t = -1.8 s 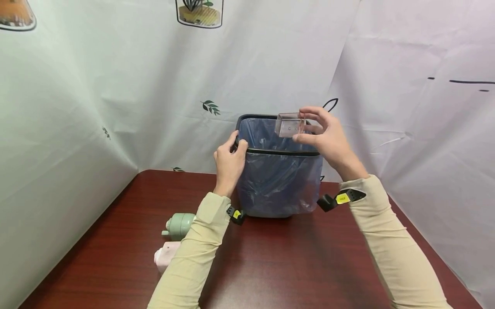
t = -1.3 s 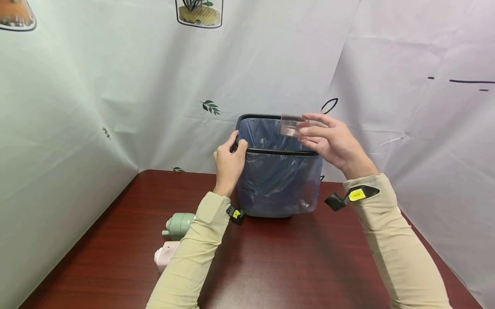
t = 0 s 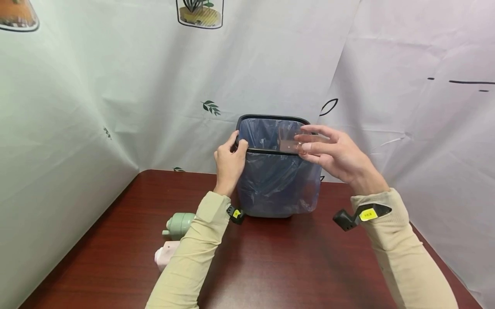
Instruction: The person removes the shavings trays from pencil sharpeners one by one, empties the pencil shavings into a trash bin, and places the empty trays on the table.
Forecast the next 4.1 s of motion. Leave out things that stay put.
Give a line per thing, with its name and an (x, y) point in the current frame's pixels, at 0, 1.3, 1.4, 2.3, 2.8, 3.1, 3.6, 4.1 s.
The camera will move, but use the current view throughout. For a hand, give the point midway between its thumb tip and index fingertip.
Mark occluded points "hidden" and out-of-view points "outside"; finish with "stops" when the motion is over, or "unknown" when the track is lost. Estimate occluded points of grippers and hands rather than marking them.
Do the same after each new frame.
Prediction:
clear pink shavings tray: (292, 142) (291, 167) (290, 170) (288, 189) (288, 200) (287, 204) (288, 215) (286, 221)
right hand: (302, 138) (301, 166) (301, 169) (296, 190) (294, 199) (294, 205) (294, 216) (291, 222)

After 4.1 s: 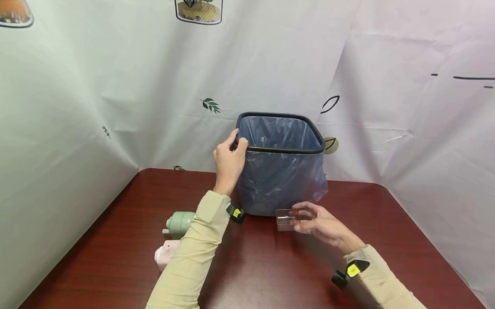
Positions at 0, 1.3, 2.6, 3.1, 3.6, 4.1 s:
clear pink shavings tray: (287, 220) (284, 231) stops
left hand: (235, 132) (236, 132) (236, 132) (236, 131) (236, 128) (223, 133)
right hand: (292, 221) (287, 232) (289, 235) (290, 227) (272, 229) (242, 238)

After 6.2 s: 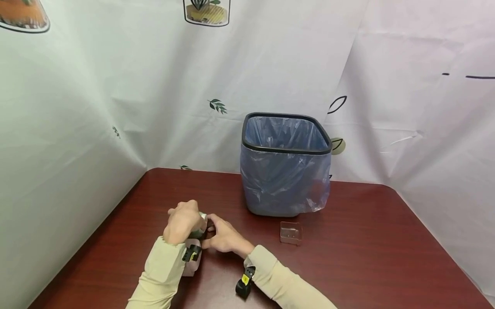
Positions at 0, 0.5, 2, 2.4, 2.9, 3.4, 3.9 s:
clear gray shavings tray: hidden hidden (207, 230) (208, 231) (209, 233) (214, 234) (220, 233)
right hand: (194, 237) (194, 237) (200, 236) (203, 238) (206, 237) (213, 238) (220, 237)

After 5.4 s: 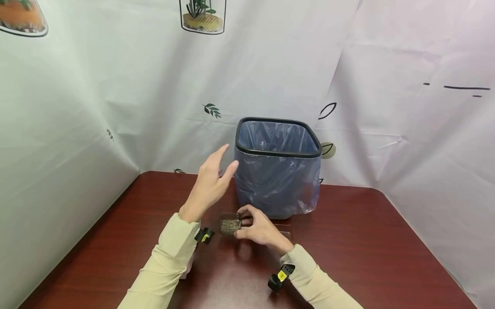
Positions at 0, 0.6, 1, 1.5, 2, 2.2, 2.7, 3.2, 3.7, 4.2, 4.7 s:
clear gray shavings tray: (230, 225) (236, 224) (240, 225) (248, 227) (254, 229) (253, 228) (251, 226) (252, 222) (253, 217) (253, 212) (257, 202)
left hand: (228, 153) (245, 149) stops
right hand: (231, 227) (237, 226) (242, 226) (250, 230) (255, 232) (254, 231) (253, 229) (255, 225) (256, 219) (257, 214) (261, 203)

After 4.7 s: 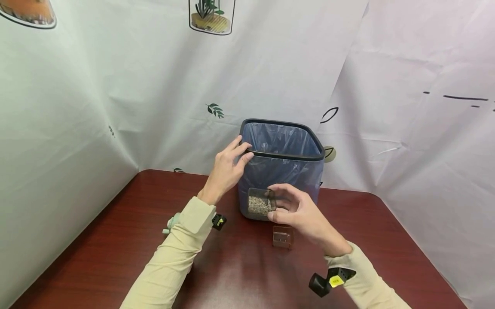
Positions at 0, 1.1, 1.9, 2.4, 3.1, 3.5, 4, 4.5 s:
clear gray shavings tray: (261, 203) (262, 182) (262, 167) (262, 159) (260, 149) (261, 143) (261, 136) (261, 132)
right hand: (265, 204) (267, 183) (267, 167) (268, 159) (266, 147) (266, 140) (265, 133) (265, 128)

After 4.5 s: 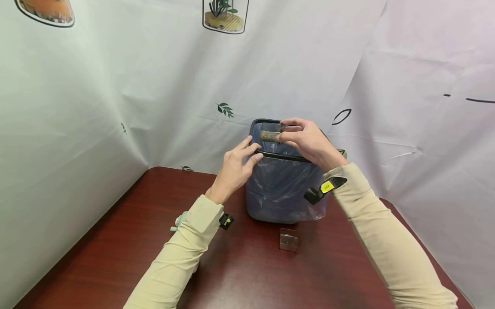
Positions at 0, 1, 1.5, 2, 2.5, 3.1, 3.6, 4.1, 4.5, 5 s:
clear gray shavings tray: (272, 133) (282, 137) (278, 136) (276, 137) (278, 137) (281, 138) (280, 133) (279, 133) (281, 138) (278, 149)
right hand: (277, 129) (278, 134) (277, 131) (272, 132) (273, 134) (283, 132) (284, 132) (284, 133) (286, 138) (285, 148)

